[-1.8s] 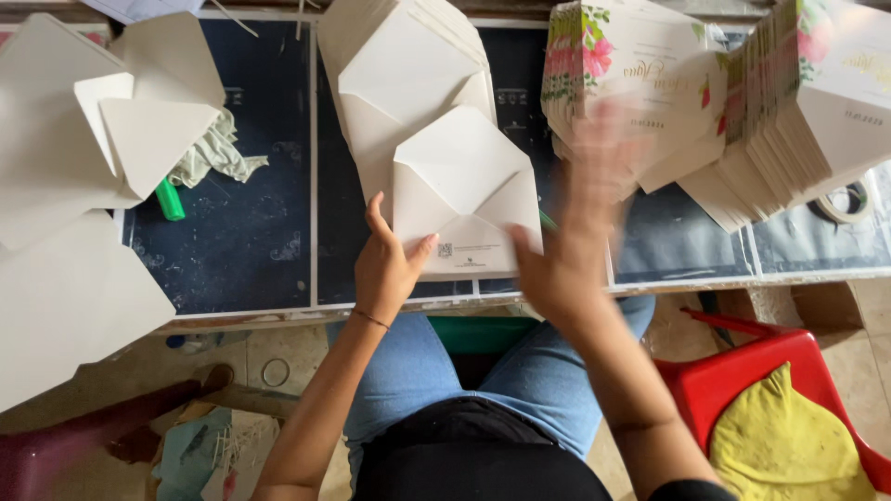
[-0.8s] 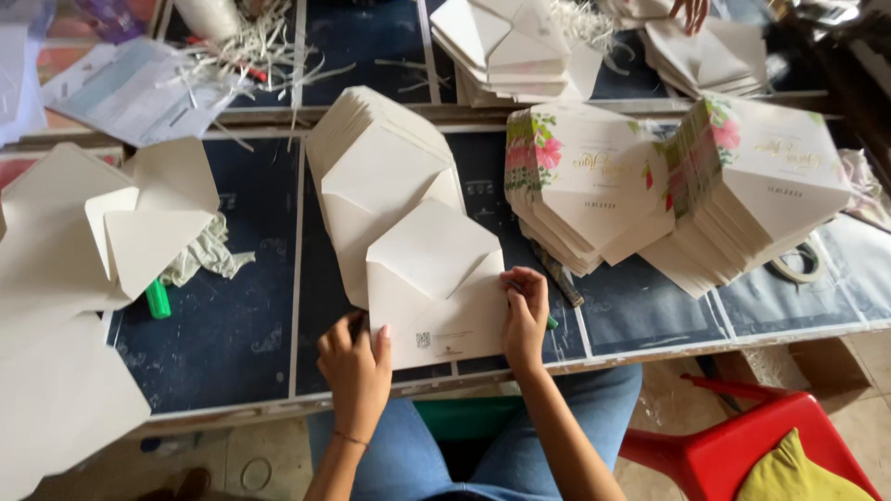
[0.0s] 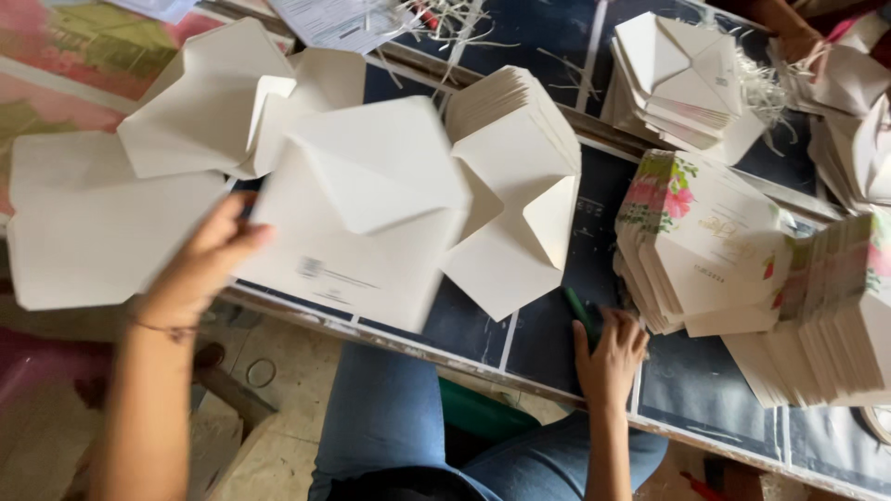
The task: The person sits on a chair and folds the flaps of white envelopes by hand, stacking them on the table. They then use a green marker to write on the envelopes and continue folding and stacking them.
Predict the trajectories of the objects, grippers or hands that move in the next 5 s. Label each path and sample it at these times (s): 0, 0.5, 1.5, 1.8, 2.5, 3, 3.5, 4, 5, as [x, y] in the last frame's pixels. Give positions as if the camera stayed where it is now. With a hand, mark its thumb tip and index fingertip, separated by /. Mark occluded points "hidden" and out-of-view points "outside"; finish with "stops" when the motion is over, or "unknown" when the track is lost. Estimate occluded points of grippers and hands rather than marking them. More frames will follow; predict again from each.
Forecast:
folded white envelope with QR code: [359, 216] [275, 184] [283, 183] stops
green marker: [578, 310] [589, 303] [622, 181] [556, 130] [551, 160] [501, 116] [564, 146] [523, 214] [513, 148]
stack of unfolded white envelopes: [512, 195] [512, 195] [521, 206] [511, 207] [506, 218] [503, 224] [505, 226] [503, 234] [500, 245]
left hand: [276, 237]/[280, 206] [354, 160]/[345, 126] [544, 216]/[537, 175] [539, 251]/[538, 202] [533, 274]/[529, 228] [528, 286]/[524, 240] [534, 295]/[527, 251] [520, 310]/[515, 273] [523, 331]/[528, 267]
right hand: [579, 332]/[605, 318] [586, 325]/[596, 318] [631, 207]/[629, 192] [557, 134]/[558, 136] [549, 187]/[551, 173] [505, 118]/[502, 116] [567, 144]/[572, 161] [529, 243]/[525, 229] [519, 164]/[519, 164]

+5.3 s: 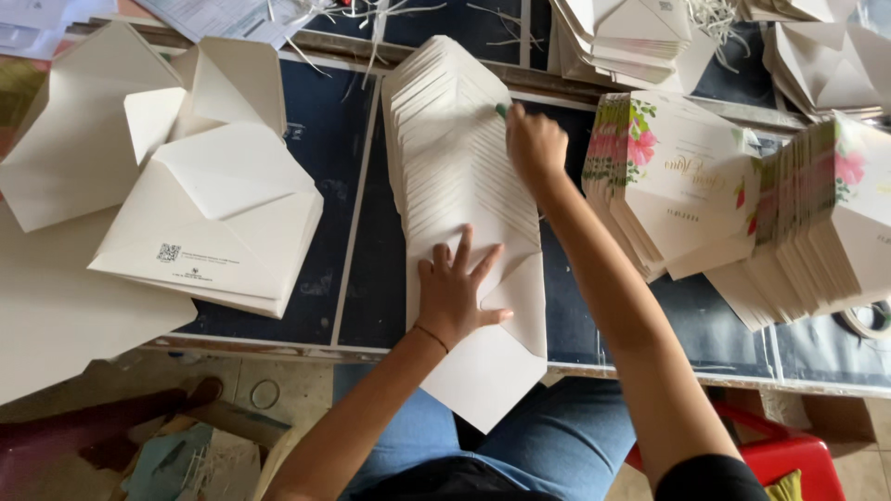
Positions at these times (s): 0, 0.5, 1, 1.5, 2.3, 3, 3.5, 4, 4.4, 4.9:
green marker: [503, 113] [487, 183] [498, 220] [574, 232] [461, 146] [563, 199] hidden hidden hidden hidden
left hand: [509, 323]/[501, 254] [512, 333]/[501, 265] [515, 341]/[499, 274] [515, 338]/[503, 271] [512, 336]/[498, 279] [516, 342]/[498, 284] stops
right hand: [508, 124]/[513, 119] [498, 205]/[495, 193] [505, 259]/[502, 239] [578, 265]/[580, 244] [461, 149]/[471, 163] [563, 242]/[567, 231] [496, 169]/[505, 167] [470, 159]/[474, 144] [472, 157]/[475, 140] [482, 165]/[485, 151]

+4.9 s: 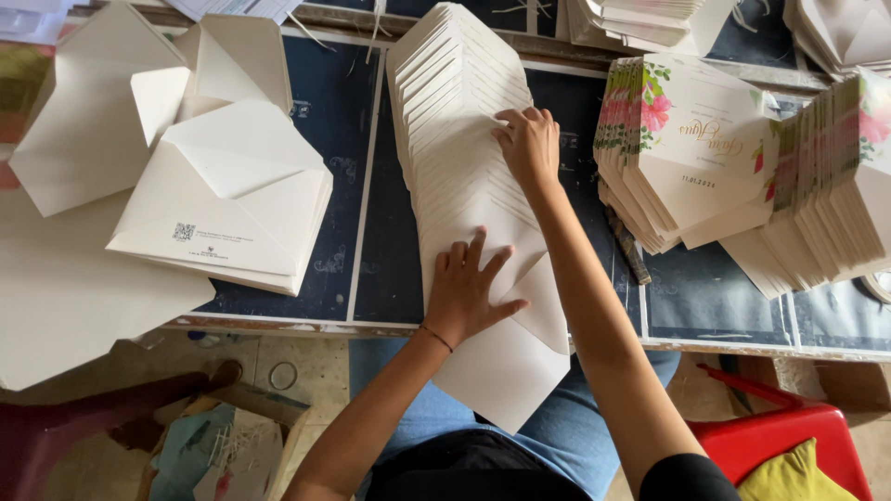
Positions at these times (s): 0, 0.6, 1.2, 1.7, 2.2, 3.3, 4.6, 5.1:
left hand: [527, 312]/[509, 258] [526, 310]/[508, 257] [526, 305]/[505, 254] [525, 306]/[506, 255] [525, 288]/[501, 251] stops
right hand: [490, 134]/[493, 119] [493, 121]/[505, 118] [494, 118]/[505, 122] [487, 112]/[501, 110] [475, 75]/[479, 74] [469, 68]/[481, 72] [472, 67]/[485, 47] [471, 56]/[486, 41]

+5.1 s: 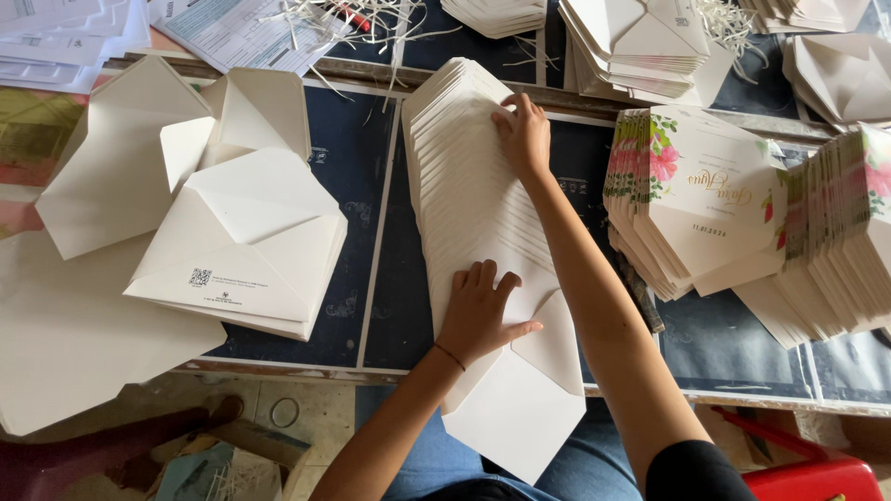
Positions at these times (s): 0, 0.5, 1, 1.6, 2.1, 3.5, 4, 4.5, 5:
dark utility knife: [642, 298] [631, 296] [622, 294] hidden hidden hidden hidden hidden hidden
bunch of white paper strips: hidden hidden hidden hidden hidden [414, 235] [431, 70] [446, 166] [433, 150]
left hand: [537, 334]/[517, 293] [547, 337]/[522, 297] [545, 343]/[512, 262] [542, 349]/[501, 254] [545, 348]/[498, 257] [547, 338]/[509, 274] stops
right hand: [487, 111]/[501, 97] [600, 185]/[607, 161] [619, 323]/[629, 288] [547, 298]/[550, 279] [519, 198]/[526, 178] [445, 231]/[428, 215] [450, 83]/[455, 84] [487, 229]/[474, 217] [444, 158]/[438, 143]

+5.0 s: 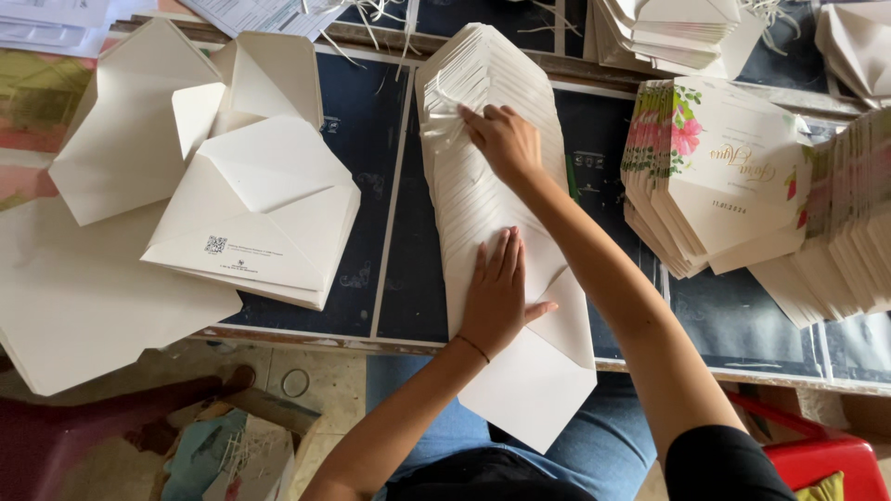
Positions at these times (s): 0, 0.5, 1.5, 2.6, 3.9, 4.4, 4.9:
dark utility knife: hidden hidden hidden hidden hidden [595, 337] [561, 324]
bunch of white paper strips: [448, 118] [491, 146] [508, 49] [648, 130] hidden hidden hidden
cardboard box of paper scraps: [234, 448] [234, 448] [234, 448] [234, 448] hidden hidden [266, 390]
left hand: [561, 312]/[524, 246] [561, 311]/[524, 246] [557, 312]/[524, 255] [531, 327]/[543, 317] unknown
right hand: [459, 127]/[453, 111] [494, 144]/[525, 166] [528, 65]/[524, 32] [644, 176]/[633, 178] [605, 364]/[606, 322] [598, 353]/[601, 311] [566, 342]/[567, 302]

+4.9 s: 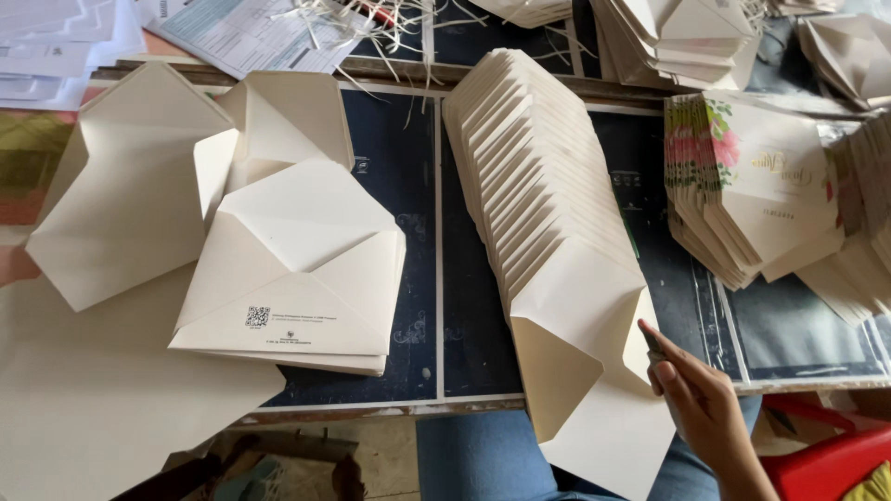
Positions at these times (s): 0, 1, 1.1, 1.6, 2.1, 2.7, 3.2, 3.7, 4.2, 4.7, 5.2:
stack of unfolded white envelopes: [564, 264] [564, 264] [564, 264] [564, 279] [555, 281] [557, 277] [556, 268] [661, 278] [673, 306] [649, 292] [647, 296]
dark utility knife: [657, 358] [774, 346] [749, 328] [710, 289] hidden hidden hidden hidden hidden hidden hidden
cardboard box of paper scraps: [285, 466] [354, 483] [366, 496] [389, 496] stops
left hand: [328, 487]/[317, 494] [374, 478]/[376, 493] [397, 476]/outside [695, 382]/[638, 324] [629, 381]/[617, 324] [625, 379]/[612, 322] [627, 381]/[615, 324] [580, 408]/[632, 378] [633, 447]/[639, 336] [605, 430]/[578, 334] [654, 328]/[656, 319]
right hand: [665, 376]/[652, 331] [757, 356]/[755, 317] [731, 333]/[732, 303] [653, 193]/[655, 164] [583, 113]/[589, 89] [615, 106]/[605, 115] [616, 236]/[623, 160] [727, 332]/[808, 306] [764, 338]/[791, 311] [621, 356]/[603, 323] [648, 339]/[643, 324]

